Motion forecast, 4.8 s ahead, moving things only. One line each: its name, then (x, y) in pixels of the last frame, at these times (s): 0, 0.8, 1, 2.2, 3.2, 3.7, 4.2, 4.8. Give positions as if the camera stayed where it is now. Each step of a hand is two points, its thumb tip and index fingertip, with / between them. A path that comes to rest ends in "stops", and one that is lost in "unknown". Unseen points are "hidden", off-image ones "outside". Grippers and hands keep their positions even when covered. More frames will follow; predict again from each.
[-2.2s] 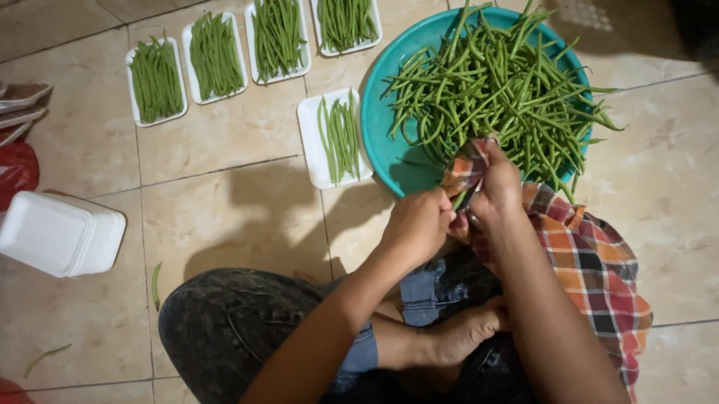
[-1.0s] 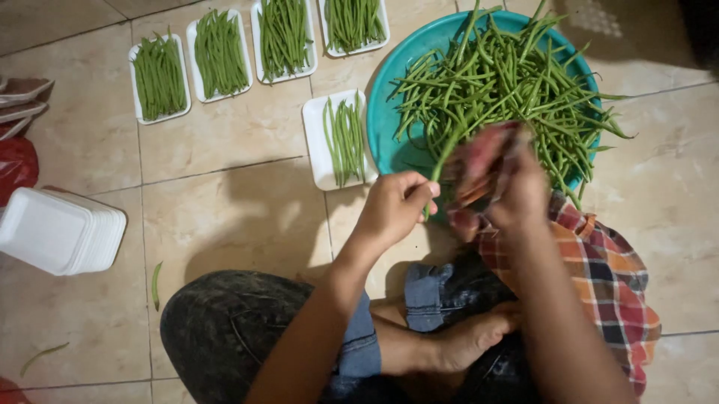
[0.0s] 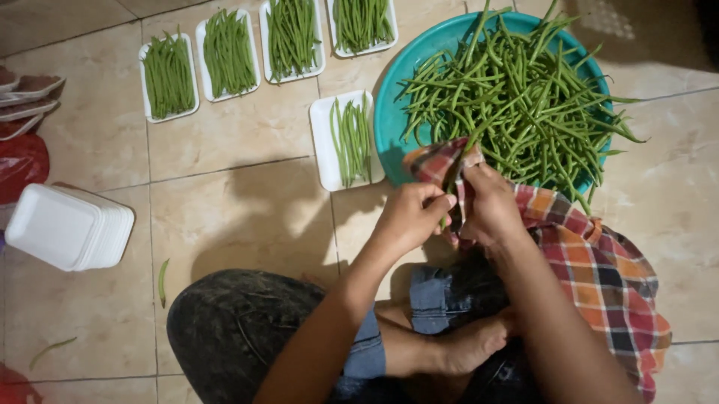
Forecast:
red and orange plaid cloth: (579, 252) (573, 251) (572, 249) (565, 244) (577, 257) (592, 260) stops
green bean: (457, 174) (361, 139) (332, 138) hidden hidden hidden hidden hidden
green bean: hidden hidden hidden hidden (467, 150) (497, 203) (465, 143) (466, 168)
left hand: (450, 199)/(453, 208) (342, 114)/(349, 118) (323, 123)/(320, 115) (440, 145)/(434, 145) (466, 187)/(463, 191) (465, 231)/(458, 235) (422, 161)/(434, 178) (435, 181)/(438, 198)
right hand: (472, 164)/(462, 165) (430, 194)/(427, 209) (436, 187)/(433, 205) (426, 202)/(432, 216) (471, 153)/(460, 157) (538, 127)/(536, 151) (530, 130)/(518, 150) (508, 141)/(497, 148)

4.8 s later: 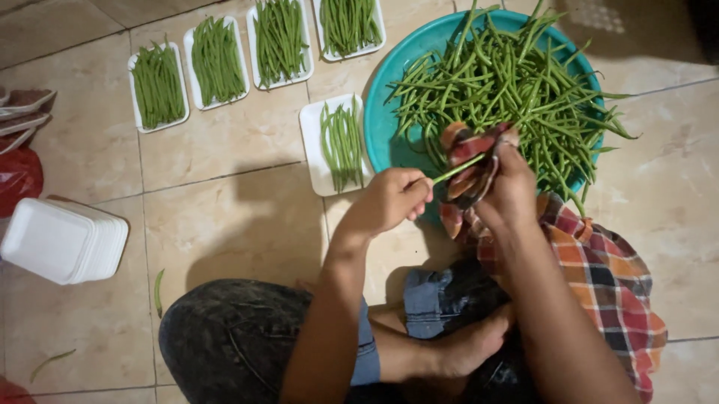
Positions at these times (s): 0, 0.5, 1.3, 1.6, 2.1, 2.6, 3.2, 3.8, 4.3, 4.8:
green bean: (456, 171) (411, 187) (440, 188) (400, 171) (341, 145) hidden hidden hidden hidden hidden
green bean: hidden hidden hidden hidden hidden hidden (419, 143) (445, 146) (469, 149) (467, 142)
left hand: (426, 185)/(429, 202) (380, 213)/(375, 214) (438, 212)/(429, 200) (401, 173)/(393, 179) (347, 149)/(345, 158) (427, 168)/(430, 155) (415, 153)/(421, 145) (463, 185)/(461, 184) (444, 164)/(452, 159) (446, 161)/(454, 161)
right hand: (498, 142)/(487, 149) (482, 143)/(470, 158) (460, 158)/(458, 171) (534, 134)/(522, 141) (521, 141)/(504, 141) (543, 143)/(535, 150) (511, 142)/(489, 151) (488, 152)/(471, 160) (535, 131)/(511, 135) (483, 138)/(469, 149)

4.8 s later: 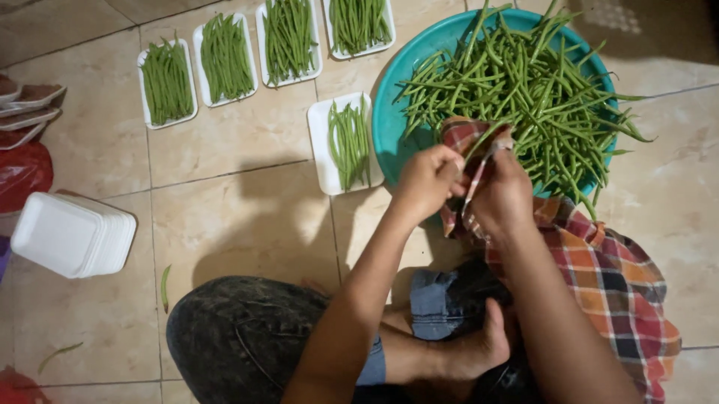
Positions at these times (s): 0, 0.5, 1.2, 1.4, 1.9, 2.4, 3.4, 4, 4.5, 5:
red and orange plaid cloth: (590, 258) (577, 253) (572, 247) (572, 243) (573, 244) (577, 250) (589, 257) (587, 256) (579, 248) (571, 246)
green bean: (477, 143) (405, 128) (334, 114) (346, 110) hidden hidden hidden hidden hidden hidden
green bean: hidden hidden hidden hidden (419, 142) (425, 139) (446, 126) (465, 189) (448, 175) (395, 154)
left hand: (456, 161)/(464, 162) (443, 141)/(444, 138) (337, 119)/(340, 122) (352, 113)/(351, 116) (415, 129)/(408, 130) (450, 175)/(449, 173) (422, 187)/(428, 194) (438, 215)/(443, 227) (433, 204)/(439, 207) (406, 161)/(406, 163)
right hand: (494, 139)/(479, 150) (444, 169)/(438, 185) (421, 189)/(431, 211) (422, 192)/(430, 210) (434, 184)/(434, 200) (454, 162)/(443, 167) (496, 133)/(476, 141) (495, 140)/(481, 151) (459, 157)/(444, 162) (414, 179)/(409, 198)

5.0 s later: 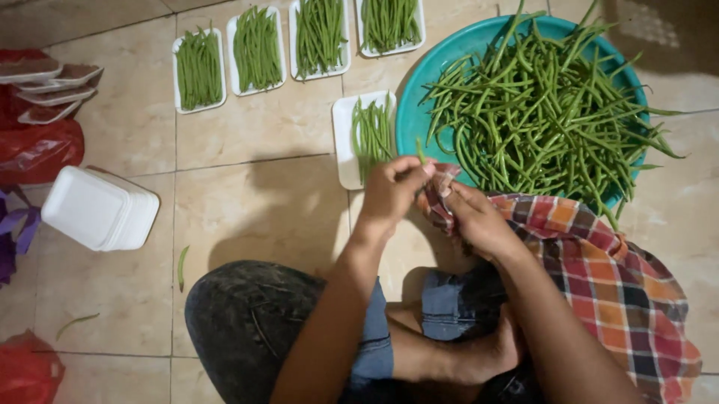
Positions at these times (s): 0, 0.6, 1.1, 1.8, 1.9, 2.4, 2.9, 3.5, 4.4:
red and orange plaid cloth: (598, 260) (596, 258) (593, 252) (599, 259) (600, 261) (610, 268) (602, 269) (611, 276) (605, 268)
green bean: (422, 155) (346, 146) (354, 145) hidden hidden hidden hidden hidden hidden
green bean: hidden hidden hidden hidden (457, 135) (460, 121) (496, 148) (504, 210) (472, 144)
left hand: (433, 163)/(432, 164) (346, 126)/(339, 126) (349, 128)/(350, 129) (473, 159)/(452, 157) (470, 161)/(456, 158) (446, 136)/(442, 134) (478, 174)/(476, 168) (496, 223)/(490, 223) (453, 189)/(459, 188)
right hand: (439, 181)/(433, 200) (438, 199)/(439, 217) (430, 203)/(433, 220) (440, 195)/(440, 211) (449, 189)/(448, 208) (530, 138)/(506, 142) (487, 173)/(478, 180) (542, 147)/(522, 156) (466, 171)/(461, 197)

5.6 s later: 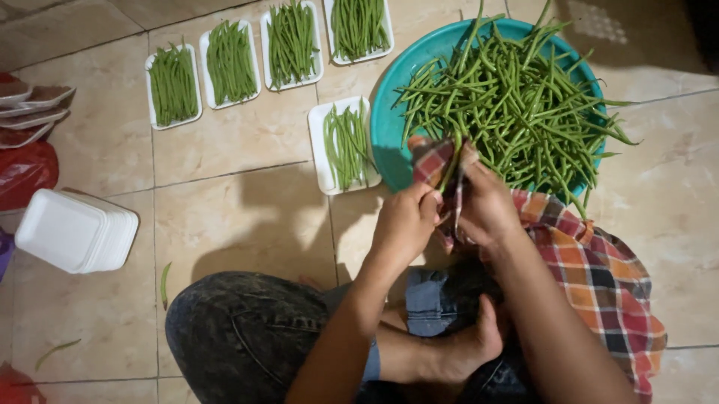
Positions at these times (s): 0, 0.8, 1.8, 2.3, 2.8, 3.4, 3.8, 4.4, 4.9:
red and orange plaid cloth: (577, 256) (560, 250) (550, 236) (545, 236) (557, 242) (566, 249) (570, 256) (577, 261) (572, 256)
green bean: (453, 164) (386, 162) (330, 141) (330, 138) hidden hidden hidden hidden hidden
left hand: (435, 196)/(440, 202) (360, 141)/(364, 135) (330, 127)/(322, 120) (322, 124)/(323, 121) (416, 125)/(412, 118) (439, 150)/(437, 148) (452, 189)/(449, 185) (444, 183)/(444, 176) (412, 136)/(417, 131)
right hand: (460, 150)/(442, 153) (413, 194)/(407, 207) (419, 198)/(413, 209) (410, 196)/(412, 217) (412, 191)/(414, 210) (456, 160)/(443, 169) (455, 169)/(448, 171) (490, 142)/(475, 159) (447, 156)/(440, 175)

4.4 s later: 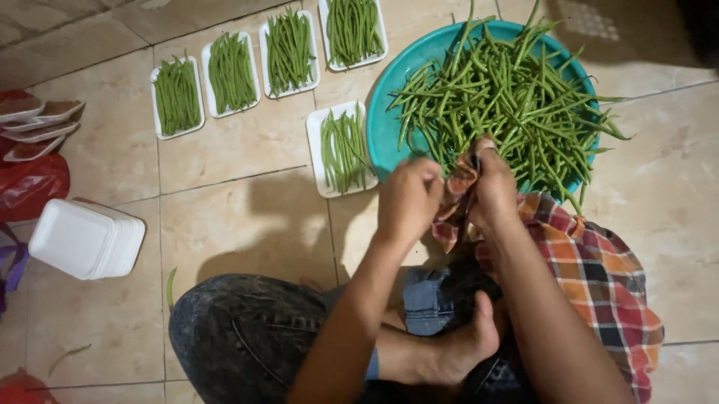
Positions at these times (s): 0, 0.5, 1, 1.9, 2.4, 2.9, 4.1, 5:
red and orange plaid cloth: (575, 258) (570, 253) (571, 253) (574, 252) (563, 244) (551, 239) (560, 238) (574, 252)
green bean: hidden (422, 137) (461, 136) (455, 132) (406, 147) (353, 129) hidden hidden
green bean: hidden hidden hidden hidden hidden hidden (412, 128) (459, 204)
left hand: (442, 184)/(441, 177) (409, 139)/(414, 133) (447, 171)/(448, 166) (442, 181)/(440, 182) (431, 160)/(428, 151) (339, 116)/(337, 111) (419, 141)/(406, 146) (450, 218)/(452, 217)
right hand: (486, 142)/(471, 160) (444, 157)/(438, 176) (458, 156)/(444, 172) (448, 150)/(435, 158) (436, 167)/(427, 182) (427, 173)/(425, 201) (442, 164)/(434, 184) (475, 154)/(466, 158)

